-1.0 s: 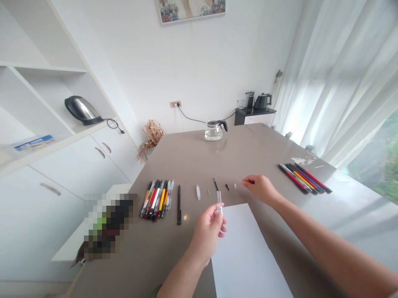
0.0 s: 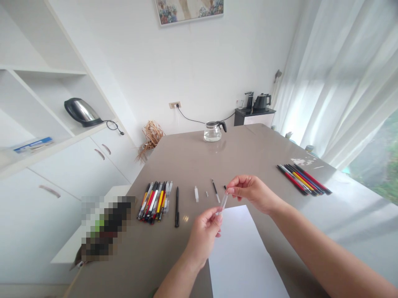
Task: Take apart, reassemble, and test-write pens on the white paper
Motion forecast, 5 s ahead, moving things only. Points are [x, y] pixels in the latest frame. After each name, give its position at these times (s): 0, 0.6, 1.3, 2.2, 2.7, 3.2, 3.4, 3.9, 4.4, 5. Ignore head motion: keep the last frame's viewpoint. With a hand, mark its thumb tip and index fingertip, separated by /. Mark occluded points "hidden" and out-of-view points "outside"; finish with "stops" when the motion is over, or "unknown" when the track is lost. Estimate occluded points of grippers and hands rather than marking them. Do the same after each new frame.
clear pen barrel: [222, 206] [222, 206] [220, 206] [218, 204] [220, 207] [220, 207] [220, 207] [209, 200] [210, 200] [219, 205]
small black plunger: [225, 187] [225, 187] [225, 187] [230, 184] [223, 196] [224, 197] [220, 206] hidden hidden hidden
black and clear ink refill: [216, 190] [216, 190] [216, 190] [216, 190] [216, 190] [216, 190] [216, 190] [218, 190] [228, 183] [234, 173]
left hand: [222, 214]/[224, 209] [222, 214]/[225, 209] [219, 212]/[223, 207] [216, 211]/[221, 207] [219, 212]/[222, 208] [219, 213]/[222, 208] [218, 212]/[222, 207] [210, 207]/[213, 203] [212, 207]/[215, 204] [219, 212]/[221, 209]
right hand: [230, 191]/[229, 190] [230, 194]/[228, 195] [231, 186]/[227, 186] [232, 183]/[229, 181] [227, 192]/[223, 192] [227, 192]/[224, 196] [229, 187]/[225, 194] [222, 198]/[220, 197] [228, 193]/[226, 195] [233, 180]/[229, 180]

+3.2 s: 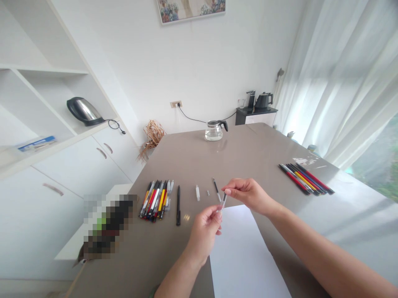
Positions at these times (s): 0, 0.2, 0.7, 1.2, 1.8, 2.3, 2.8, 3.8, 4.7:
clear pen barrel: [222, 206] [221, 206] [211, 199] [212, 199] [220, 204] [224, 203] [222, 203] [224, 205] [225, 212]
small black plunger: [225, 196] [221, 205] hidden hidden hidden hidden hidden hidden hidden
black and clear ink refill: [217, 189] [217, 189] [219, 189] [229, 182] [235, 172] [233, 177] [226, 188] [229, 189] [228, 192]
left hand: [221, 212]/[224, 207] [220, 211]/[223, 206] [212, 205]/[215, 202] [213, 206]/[217, 203] [221, 211]/[223, 208] [224, 214]/[224, 209] [223, 212]/[223, 207] [228, 220]/[227, 207] [223, 216]/[226, 217]
right hand: [228, 191]/[225, 195] [230, 186]/[227, 193] [224, 197]/[222, 196] [229, 192]/[228, 194] [235, 179]/[230, 180] [231, 182]/[230, 179] [230, 181]/[229, 189] [232, 178]/[231, 188] [229, 180]/[230, 190]

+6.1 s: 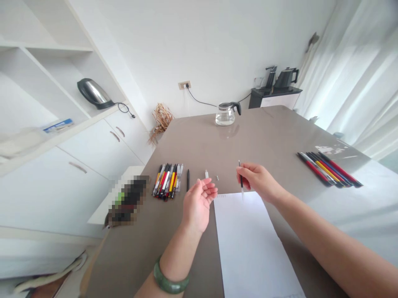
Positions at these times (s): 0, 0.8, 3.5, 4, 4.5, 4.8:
clear pen barrel: [242, 190] [238, 189] hidden hidden [233, 147] [233, 147]
black and clear ink refill: [241, 178] hidden hidden hidden [231, 142] [231, 142]
translucent white pen tip section: [206, 174] [206, 174] [227, 137] [225, 136] [228, 138] [228, 138]
left hand: [203, 181]/[212, 180] [254, 262]/[237, 215] [235, 218]/[232, 205] unknown
right hand: [239, 170]/[241, 182] [230, 175]/[232, 173] [229, 147]/[231, 144] [225, 140]/[229, 140] [236, 145]/[238, 148] [250, 178]/[251, 184]

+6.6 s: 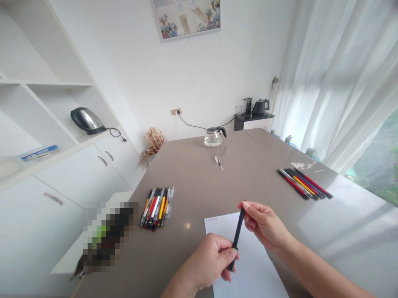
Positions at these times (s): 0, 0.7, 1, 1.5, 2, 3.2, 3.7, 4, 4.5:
black pen barrel: [236, 238] [235, 229] [229, 228] [228, 225] [225, 229] [223, 233] stops
black pen tip section: [243, 208] [221, 197] [209, 215] [204, 216] [202, 215] [208, 221] [206, 219] stops
left hand: [236, 251]/[238, 265] [235, 236]/[237, 245] [207, 217]/[211, 208] [200, 215]/[204, 212] [198, 213]/[202, 207] [203, 215]/[209, 219] [200, 213]/[207, 214] [203, 214]/[207, 210] [204, 216]/[207, 217]
right hand: [246, 203]/[240, 210] [236, 223]/[236, 234] [238, 226]/[233, 238] [234, 227]/[234, 240] [232, 230]/[234, 245] [229, 234]/[234, 252] [225, 235]/[235, 248] [227, 232]/[232, 247] [227, 234]/[232, 251]

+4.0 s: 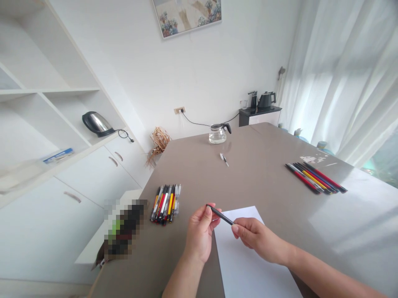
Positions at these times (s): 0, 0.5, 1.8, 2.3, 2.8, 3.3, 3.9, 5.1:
left hand: [210, 209]/[214, 205] [212, 211]/[214, 211] [215, 212]/[217, 209] [213, 210]/[216, 204] [213, 211]/[215, 210] [214, 212]/[217, 205] stops
right hand: [234, 225]/[240, 240] [234, 227]/[240, 244] [234, 225]/[239, 242] [234, 223]/[237, 240] [232, 227]/[231, 244] [232, 226]/[226, 238] stops

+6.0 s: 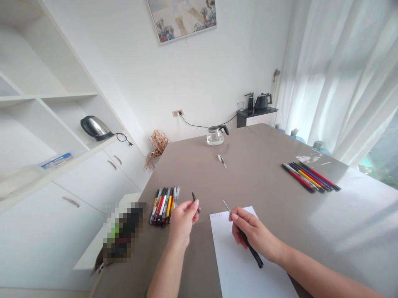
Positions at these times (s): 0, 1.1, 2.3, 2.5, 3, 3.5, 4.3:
black pen barrel: [250, 247] [256, 247] [260, 251] [261, 247] [261, 244] [240, 240] [232, 241]
black pen tip section: [195, 201] [201, 195] [199, 198] stops
thin metal spring: [226, 204] [232, 202] [209, 198] [210, 194] [211, 196] stops
thin dark ink refill: [229, 210] [235, 207] [231, 210] [235, 207] [236, 205] [236, 205] [227, 200]
left hand: [199, 202]/[200, 202] [209, 199]/[207, 206] [213, 201]/[215, 206] [212, 198]/[212, 202] [213, 198]/[212, 199] [233, 217]/[235, 217] [232, 224]/[234, 218]
right hand: [235, 214]/[233, 224] [240, 212]/[238, 221] [237, 215]/[237, 227] [240, 211]/[239, 222] [242, 210]/[240, 220] [238, 210]/[236, 220] [227, 196]/[228, 204]

